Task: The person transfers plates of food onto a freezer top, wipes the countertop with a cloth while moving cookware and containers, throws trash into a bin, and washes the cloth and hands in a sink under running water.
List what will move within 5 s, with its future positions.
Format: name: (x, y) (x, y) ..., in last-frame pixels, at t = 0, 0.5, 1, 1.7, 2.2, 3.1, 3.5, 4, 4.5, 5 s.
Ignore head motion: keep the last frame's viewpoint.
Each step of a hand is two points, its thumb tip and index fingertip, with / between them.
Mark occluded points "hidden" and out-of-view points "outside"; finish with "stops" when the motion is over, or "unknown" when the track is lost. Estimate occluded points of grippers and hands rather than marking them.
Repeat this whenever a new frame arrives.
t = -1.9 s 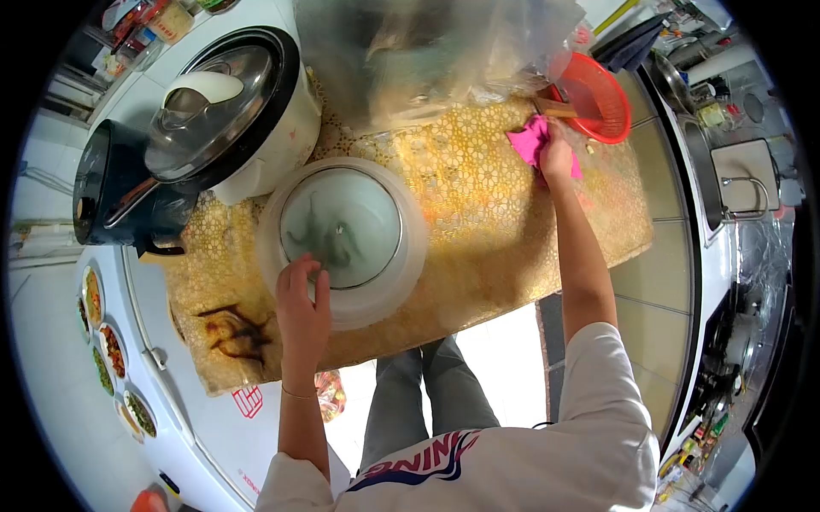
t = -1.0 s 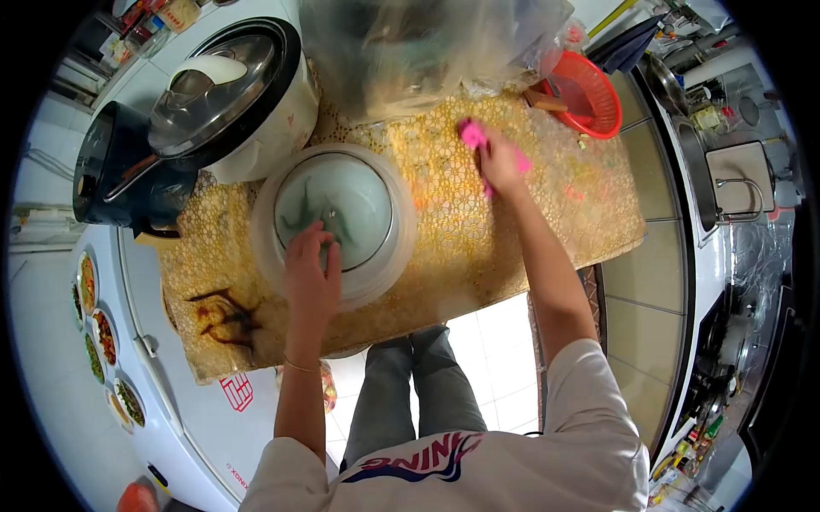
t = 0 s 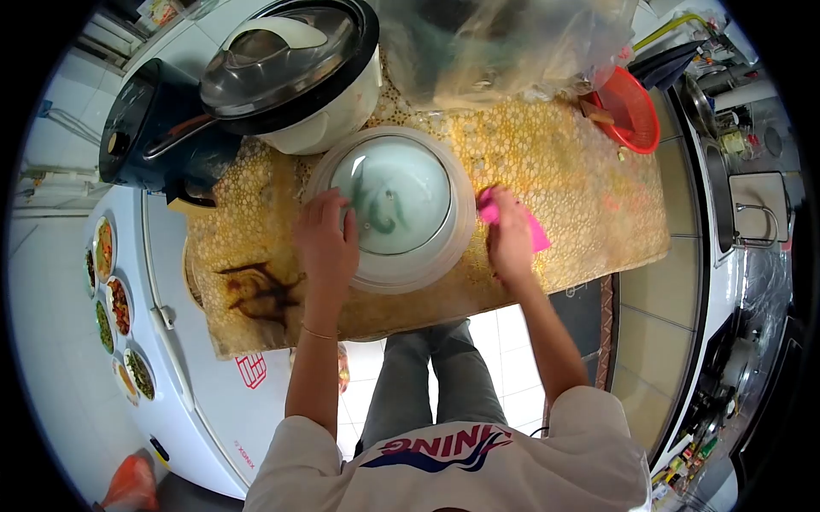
pink cloth: (510, 220) (549, 191) (547, 218) (551, 246) (627, 200) (641, 139) (598, 151) (611, 95) (593, 147) (556, 111)
red plastic colander: (625, 110) (625, 110) (625, 110) (625, 110) (625, 110) (592, 147) (542, 153) (545, 153) stops
cleaver with wooden handle: (610, 118) (610, 118) (610, 118) (610, 118) (610, 118) (558, 147) (498, 164) (499, 166) (492, 167) (492, 167)
left hand: (349, 213)/(346, 203) (364, 218)/(362, 210) (428, 217)/(431, 209) (553, 224)/(555, 216) (606, 160)/(593, 157) (544, 177)/(543, 176) (490, 201)/(493, 201) (501, 210)/(508, 214) (551, 227)/(547, 230) (582, 246)/(572, 223)
right hand: (501, 224)/(499, 193) (547, 184)/(551, 166) (537, 223)/(543, 199) (539, 260)/(537, 232) (622, 211)/(621, 188) (644, 130)/(643, 123) (603, 160)/(594, 144) (612, 96)/(609, 84) (601, 153)/(589, 140) (564, 115)/(552, 103)

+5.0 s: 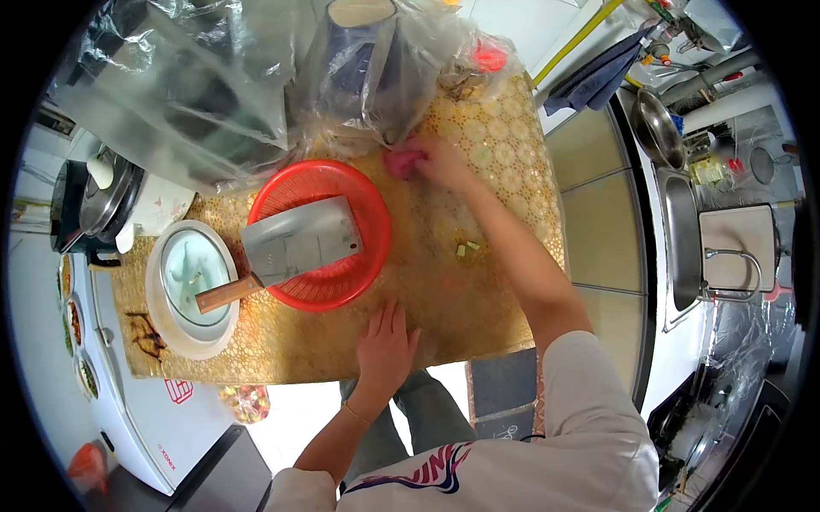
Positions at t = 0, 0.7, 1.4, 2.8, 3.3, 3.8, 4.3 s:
pink cloth: (405, 163) (521, 212) (547, 264) (623, 263) (569, 265) (450, 246) (556, 280)
cleaver with wooden handle: (287, 248) (291, 248) (299, 242) (651, 134) stops
left hand: (416, 333)/(400, 306) (254, 300)/(245, 284) (240, 326)/(227, 299) (641, 121)/(641, 108) (534, 164)/(538, 148) (418, 309)/(413, 281) (439, 321)/(443, 290)
right hand: (419, 165)/(399, 153) (527, 208)/(521, 192) (556, 266)/(564, 248) (630, 267)/(626, 257) (574, 263)/(571, 242) (451, 258)/(432, 248) (559, 278)/(557, 262)

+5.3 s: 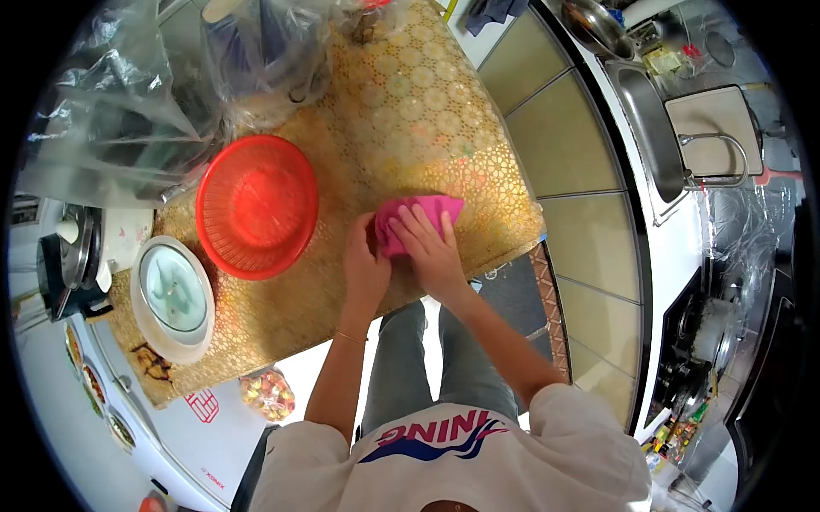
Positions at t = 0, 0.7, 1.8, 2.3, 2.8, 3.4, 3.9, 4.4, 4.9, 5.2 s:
pink cloth: (415, 220) (438, 150) (473, 65) (479, 71) (492, 46) (458, 105) (430, 27) (503, 187) (485, 165) (498, 235)
left hand: (378, 233)/(374, 215) (390, 225)/(387, 209) (445, 123)/(439, 112) (449, 126)/(443, 115) (446, 136)/(442, 125) (422, 172)/(418, 160) (427, 190)/(423, 177) (417, 248)/(415, 236) (429, 275)/(428, 261) (423, 318)/(421, 306)
right hand: (416, 249)/(398, 223) (444, 164)/(428, 142) (478, 71)/(473, 60) (478, 73)/(474, 73) (501, 43)/(495, 38) (463, 121)/(437, 109) (434, 30)/(419, 22) (509, 204)/(491, 187) (493, 186)/(469, 172) (490, 255)/(476, 238)

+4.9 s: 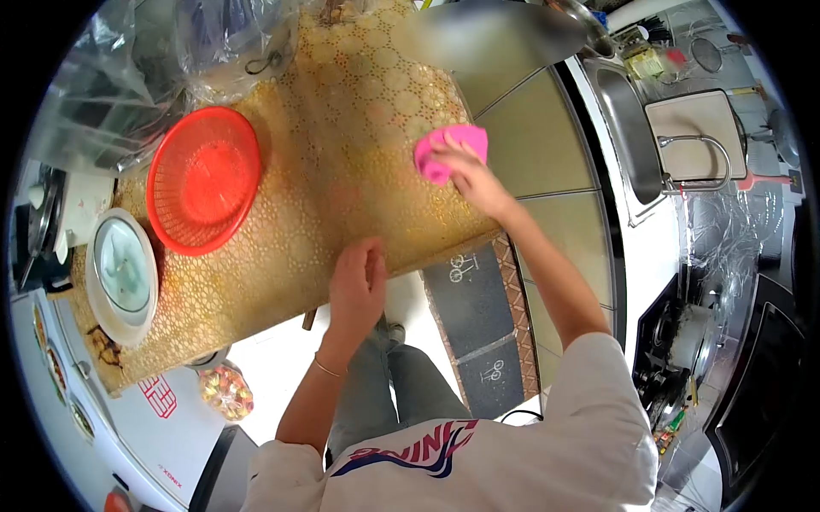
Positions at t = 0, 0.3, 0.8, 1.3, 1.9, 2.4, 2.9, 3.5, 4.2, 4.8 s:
pink cloth: (450, 151) (459, 225) (472, 212) (341, 271) (198, 336) (162, 368) (173, 386) (156, 361) (123, 328) (188, 272)
red plastic colander: (204, 180) (204, 180) (204, 180) (204, 180) (204, 180) (204, 180) (204, 180) (204, 180) (228, 170) (326, 193)
white bowl with green vegetables: (122, 276) (122, 276) (122, 276) (122, 276) (122, 276) (122, 276) (122, 276) (122, 276) (124, 275) (191, 196)
glass pot lid: (123, 265) (123, 265) (123, 265) (123, 265) (123, 265) (123, 265) (123, 265) (123, 265) (123, 263) (195, 184)
left hand: (378, 261)/(378, 246) (368, 309)/(366, 295) (338, 355)/(333, 340) (282, 392)/(279, 382) (216, 417)/(214, 412) (164, 412)/(156, 403) (184, 405)/(170, 380) (155, 368)/(145, 349) (119, 301)/(121, 303) (182, 232)/(183, 221)
right hand: (457, 174)/(431, 156) (450, 247)/(435, 226) (466, 224)/(458, 204) (330, 287)/(328, 267) (198, 349)/(185, 337) (164, 378)/(150, 367) (174, 388)/(172, 363) (187, 386)/(169, 365) (256, 226)/(260, 213) (346, 273)/(336, 256)

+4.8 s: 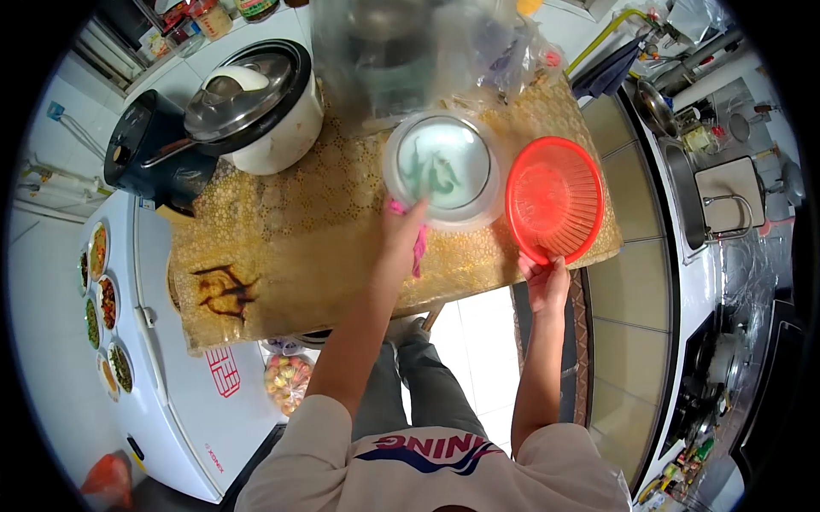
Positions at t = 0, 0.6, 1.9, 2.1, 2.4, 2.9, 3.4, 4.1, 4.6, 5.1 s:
pink cloth: (410, 230) (358, 327) (296, 414) (299, 382) (308, 343) (312, 351) (354, 406) (450, 386) (499, 331) (557, 301)
red plastic colander: (555, 200) (429, 277) (294, 400) (289, 369) (298, 331) (310, 329) stops
white bowl with green vegetables: (443, 170) (470, 156) stops
glass pot lid: (443, 163) (464, 156) (464, 156) (464, 156) (464, 156) (464, 156) (464, 156) (464, 156) (464, 156) (453, 151)
left hand: (424, 195)/(415, 188) (354, 300)/(358, 289) (292, 394)/(294, 394) (291, 358)/(294, 360) (301, 319)/(303, 324) (303, 330)/(310, 333) (349, 392)/(358, 380) (451, 410)/(448, 377) (488, 279)/(492, 272) (455, 156)/(448, 149)
right hand: (553, 253)/(541, 243) (459, 324)/(455, 312) (346, 393)/(342, 394) (351, 384)/(343, 383) (362, 386)/(353, 384) (360, 380)/(350, 376) (385, 411)/(373, 404) (447, 388)/(434, 371) (516, 319)/(514, 310) (575, 288)/(565, 285)

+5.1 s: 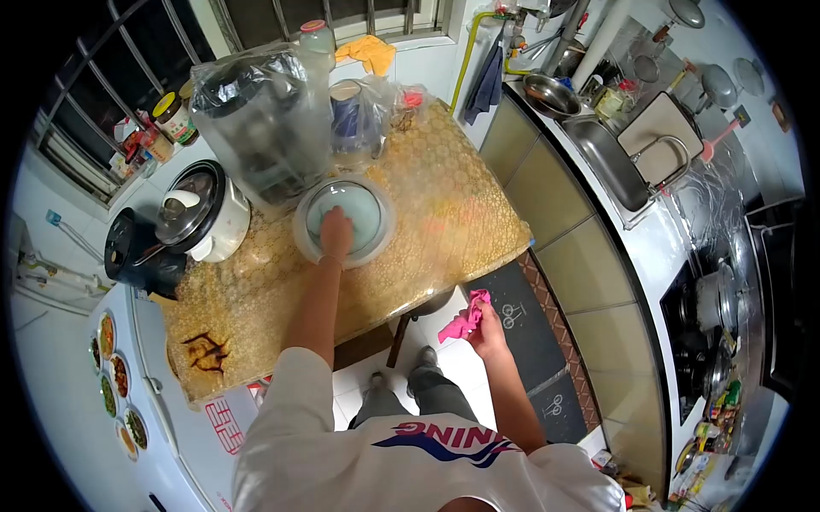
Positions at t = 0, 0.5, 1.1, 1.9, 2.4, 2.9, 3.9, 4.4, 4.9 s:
pink cloth: (466, 316) (466, 292) (442, 264) (538, 410) (584, 490) (615, 494) outside stops
glass pot lid: (343, 216) (342, 217) (379, 229) (548, 366) (611, 469) (641, 478) outside outside outside
left hand: (348, 219)/(342, 215) (339, 218)/(337, 218) (382, 225)/(390, 226) (487, 317)/(490, 317) (608, 462)/(614, 455) (640, 475)/(644, 472) outside outside outside
right hand: (479, 300)/(472, 301) (480, 270)/(472, 273) (436, 240)/(432, 231) (563, 401)/(557, 392) (602, 487)/(600, 483) (625, 495)/(625, 490) outside outside outside

